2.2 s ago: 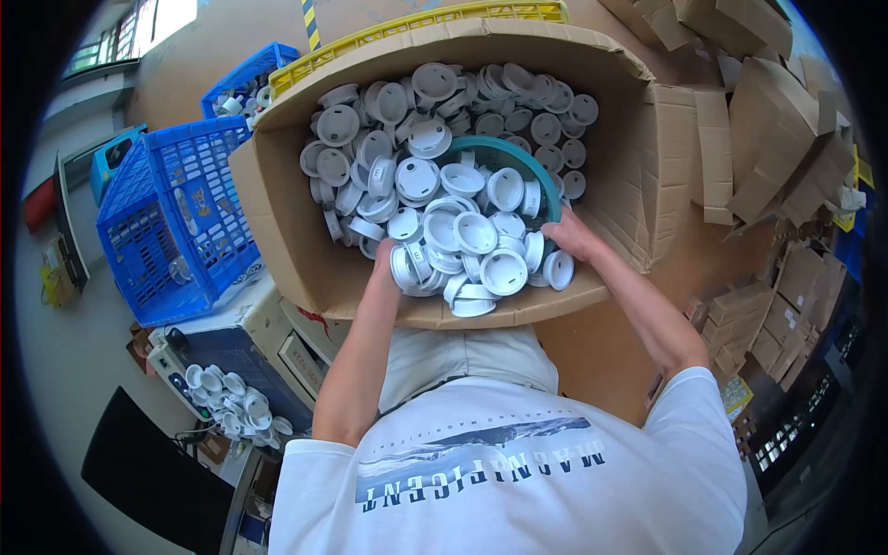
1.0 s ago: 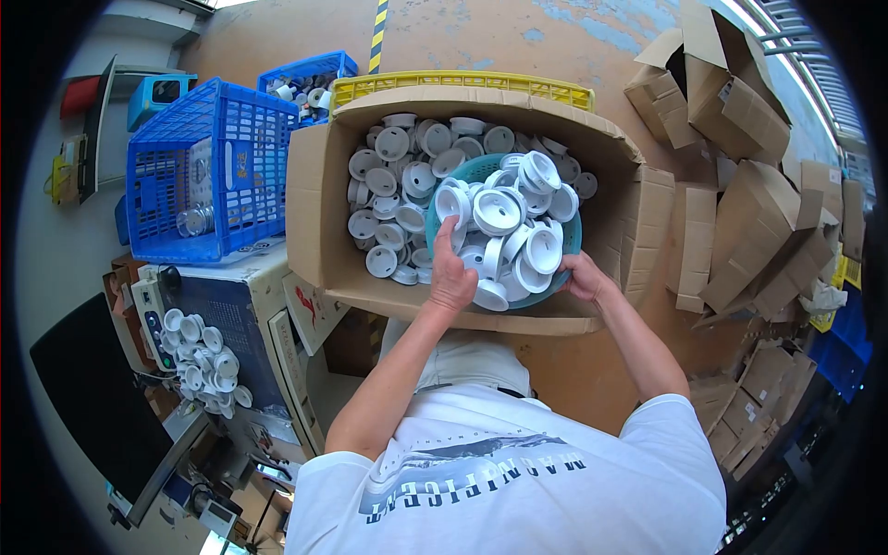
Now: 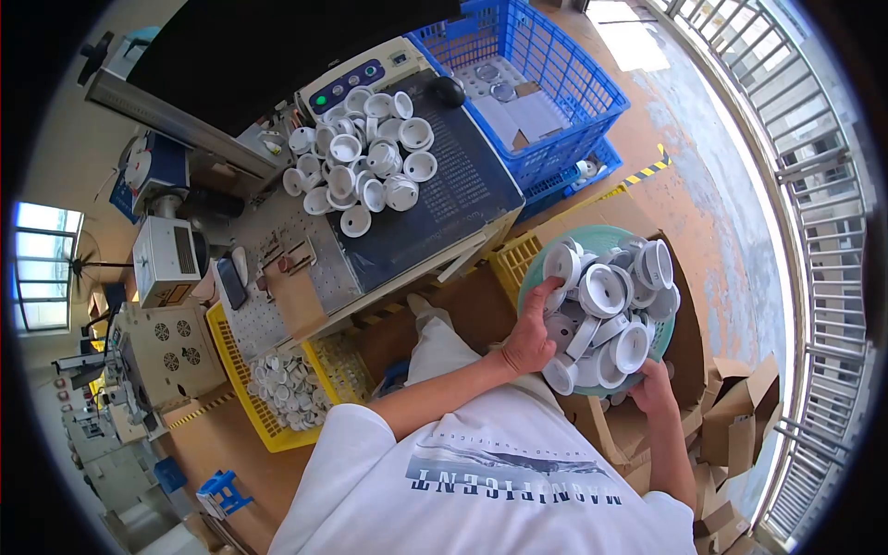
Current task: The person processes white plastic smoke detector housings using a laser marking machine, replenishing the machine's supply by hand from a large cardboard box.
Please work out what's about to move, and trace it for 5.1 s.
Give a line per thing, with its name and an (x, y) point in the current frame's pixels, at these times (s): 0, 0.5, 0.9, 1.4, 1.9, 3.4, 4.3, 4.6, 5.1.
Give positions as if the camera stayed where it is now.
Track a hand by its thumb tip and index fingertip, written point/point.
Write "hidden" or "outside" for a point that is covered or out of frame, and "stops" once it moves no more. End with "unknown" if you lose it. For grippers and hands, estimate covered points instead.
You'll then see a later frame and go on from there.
teal plastic basket: (597, 311) (465, 200) (452, 175) (465, 160) (460, 149) (529, 131) (636, 369) (633, 380) (633, 380)
bunch of white plastic housings: (608, 311) (422, 189) (382, 169) (377, 167) (364, 177) (354, 197) stops
left hand: (545, 336)/(555, 283) (323, 236)/(304, 198) (286, 199)/(287, 184) (286, 211)/(287, 205) (304, 229)/(293, 219) (281, 255)/(274, 237) (322, 318)/(330, 304) (340, 364)/(344, 363) (329, 404)/(330, 404)
right hand: (633, 362)/(624, 344) (441, 191)/(435, 195) (366, 122)/(384, 130) (347, 100)/(365, 107) (344, 90)/(364, 92) (480, 117)/(508, 71) (586, 338)/(571, 344) (463, 331)/(475, 339) (390, 367)/(401, 369)

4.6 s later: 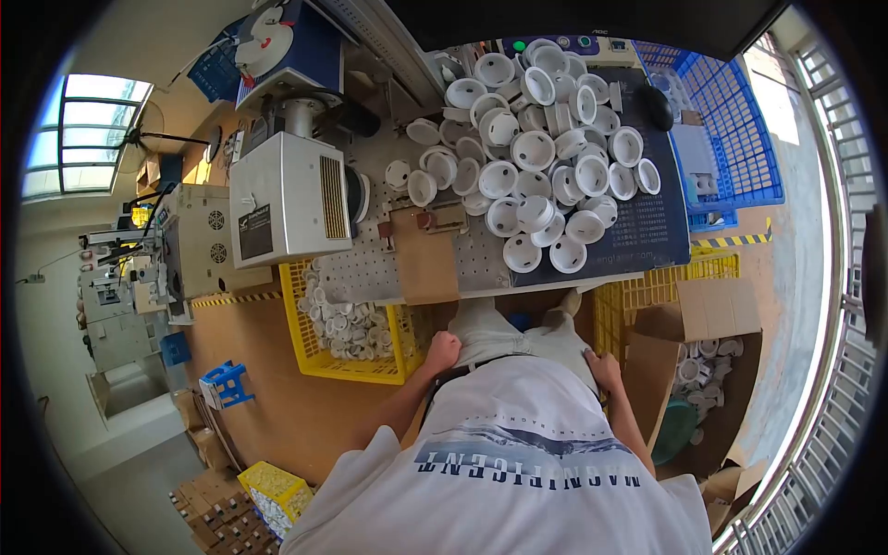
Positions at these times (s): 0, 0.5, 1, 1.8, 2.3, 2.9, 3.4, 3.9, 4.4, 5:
white round plastic housing: (422, 187) (422, 187) (418, 188) (420, 266) (430, 256) (425, 256) (414, 256) (405, 236) (406, 225) (406, 225)
left hand: (455, 342)/(458, 341) (417, 369)/(417, 369) (408, 377)/(415, 384) (488, 324)/(491, 324) (484, 334)/(488, 335) (484, 309)/(491, 306) (379, 322)/(389, 311) (381, 300)/(378, 290) (379, 297)/(377, 285) (365, 290)/(376, 288)
right hand: (591, 352)/(595, 362) (515, 368)/(523, 370) (429, 211)/(421, 206) (424, 292)/(423, 269) (432, 277)/(436, 258) (437, 278)/(436, 261) (410, 277)/(416, 263) (393, 256)/(398, 243) (396, 255)/(401, 242) (419, 253)/(429, 251)

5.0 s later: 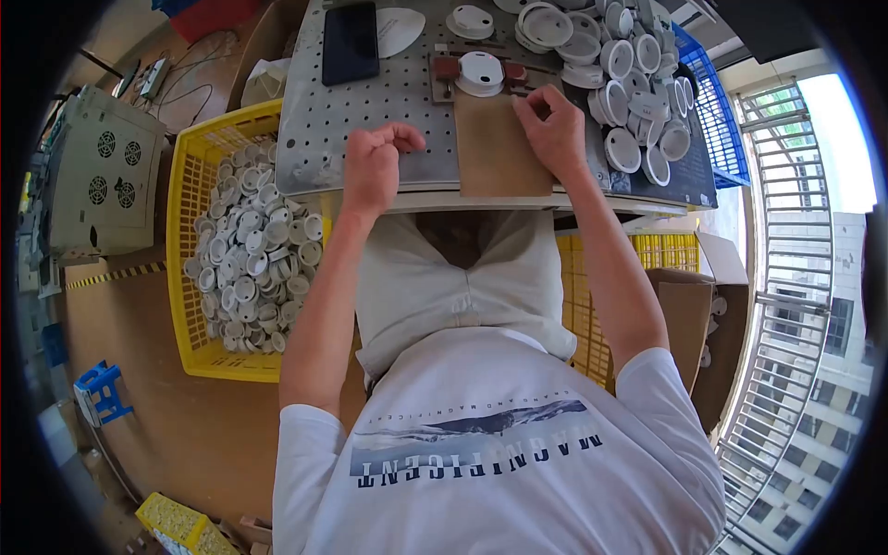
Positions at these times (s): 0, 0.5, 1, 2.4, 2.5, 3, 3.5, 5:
white round plastic housing: (480, 72) (480, 72) (480, 72) (480, 72) (480, 72) (480, 72) (484, 124) (371, 125)
white round plastic housing: (470, 22) (470, 22) (470, 22) outside (454, 0) (559, 120) (556, 129) (478, 67)
left hand: (388, 152)/(413, 151) (381, 144)/(410, 148) (381, 158)/(404, 152) (451, 16)/(451, 10) (450, 22)/(458, 1) (464, 89)/(467, 63) (479, 135)/(483, 122) (373, 140)/(374, 128)
right hand: (515, 104)/(528, 108) (524, 103)/(535, 109) (530, 101)/(541, 107) (543, 100)/(551, 106) (553, 99)/(560, 107) (584, 146)/(597, 134) (556, 156)/(574, 128) (475, 87)/(493, 67)

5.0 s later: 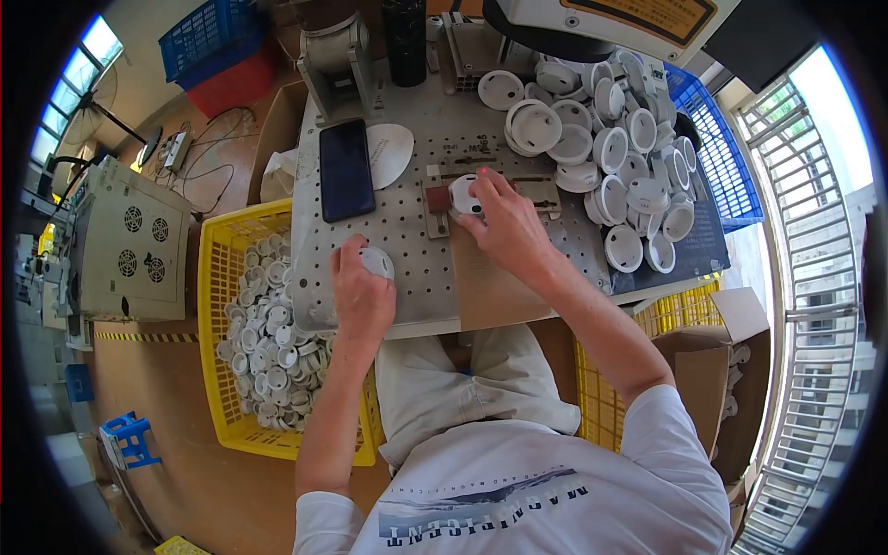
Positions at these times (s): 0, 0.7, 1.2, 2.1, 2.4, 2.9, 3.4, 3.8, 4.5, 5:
white round plastic housing: (373, 265) (348, 294) hidden hidden hidden hidden hidden hidden hidden hidden
white round plastic housing: (468, 196) (474, 197) (474, 197) (474, 254) (385, 267) (387, 265) (387, 266) (388, 265) (386, 265) (245, 348)
white round plastic housing: (623, 248) (623, 248) (623, 248) (629, 250) (540, 262) (488, 250) (472, 225) (468, 203) (473, 196) (477, 196)
left hand: (377, 282)/(376, 270) (341, 310)/(340, 275) (246, 363)/(234, 342) (473, 269)/(470, 260) (386, 280)/(385, 270) (392, 281)/(388, 277) (386, 282)/(387, 263) (386, 281)/(386, 252) (390, 281)/(387, 274) (236, 354)/(223, 333)
right hand: (466, 222)/(481, 198) (496, 226)/(517, 216) (516, 230)/(526, 225) (619, 270)/(632, 267) (574, 246)/(567, 264) (485, 274)/(518, 240) (475, 252)/(488, 223) (467, 230)/(478, 205) (479, 220)/(503, 218) (484, 224)/(506, 224)

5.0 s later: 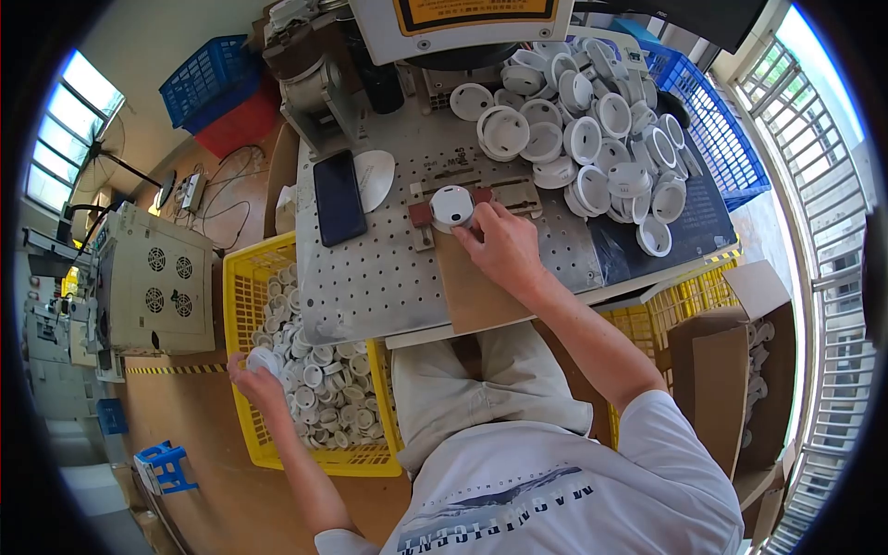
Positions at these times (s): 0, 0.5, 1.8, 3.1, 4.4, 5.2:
white round plastic housing: (451, 207) (455, 208) (366, 296) (363, 295) (362, 295) hidden
white round plastic housing: (583, 139) (583, 139) (499, 260) (466, 251) (451, 207) (452, 206)
left hand: (256, 372)/(244, 353) (378, 252)/(375, 246) (373, 307)/(369, 302) (376, 308)/(370, 304) (375, 308)/(369, 301) (281, 324)/(268, 301)
right hand: (463, 231)/(483, 229) (515, 269)/(525, 267) (531, 277)/(527, 262) (467, 277)/(473, 242) (454, 230)/(473, 215) (462, 229)/(484, 221)

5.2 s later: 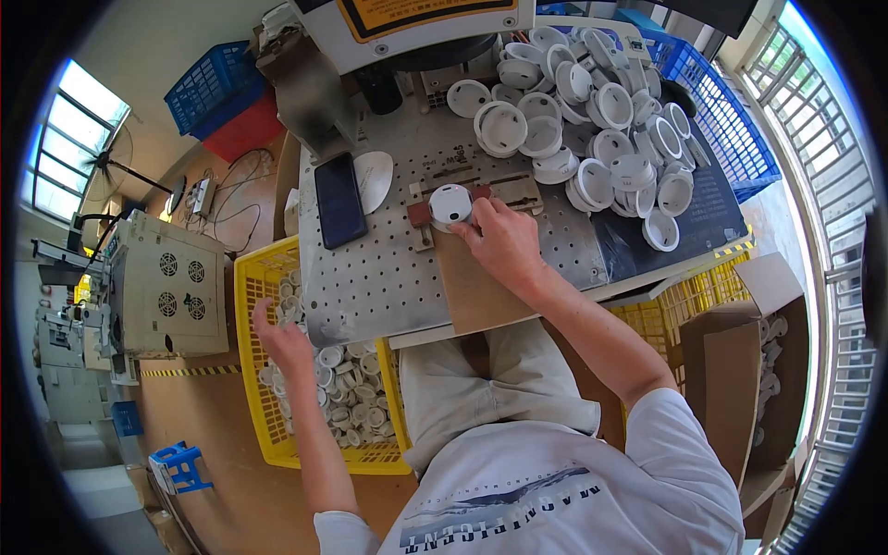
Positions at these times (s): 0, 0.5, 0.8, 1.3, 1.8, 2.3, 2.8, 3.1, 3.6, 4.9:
white round plastic housing: (451, 205) (458, 205) (391, 284) (368, 291) (367, 291) (367, 290) (368, 290) (367, 291) (368, 292) hidden
white round plastic housing: (502, 128) (499, 129) (468, 233) (454, 247) (446, 224) (445, 216) (445, 216) (444, 206) (446, 206) (451, 208)
left hand: (286, 326)/(272, 304) (469, 237)/(469, 224) (399, 300)/(395, 289) (374, 304)/(369, 296) (370, 306)/(365, 291) (368, 306)/(362, 283) (372, 305)/(368, 296) (369, 307)/(365, 295) (372, 306)/(367, 302) (314, 295)/(305, 283)
right hand: (460, 228)/(483, 219) (523, 158)/(517, 149) (488, 216)/(491, 226) (456, 271)/(467, 240) (454, 246)/(458, 219) (453, 242)/(460, 220) (454, 237)/(458, 215) (450, 230)/(462, 209) (450, 229)/(474, 215) (473, 234)/(495, 230)

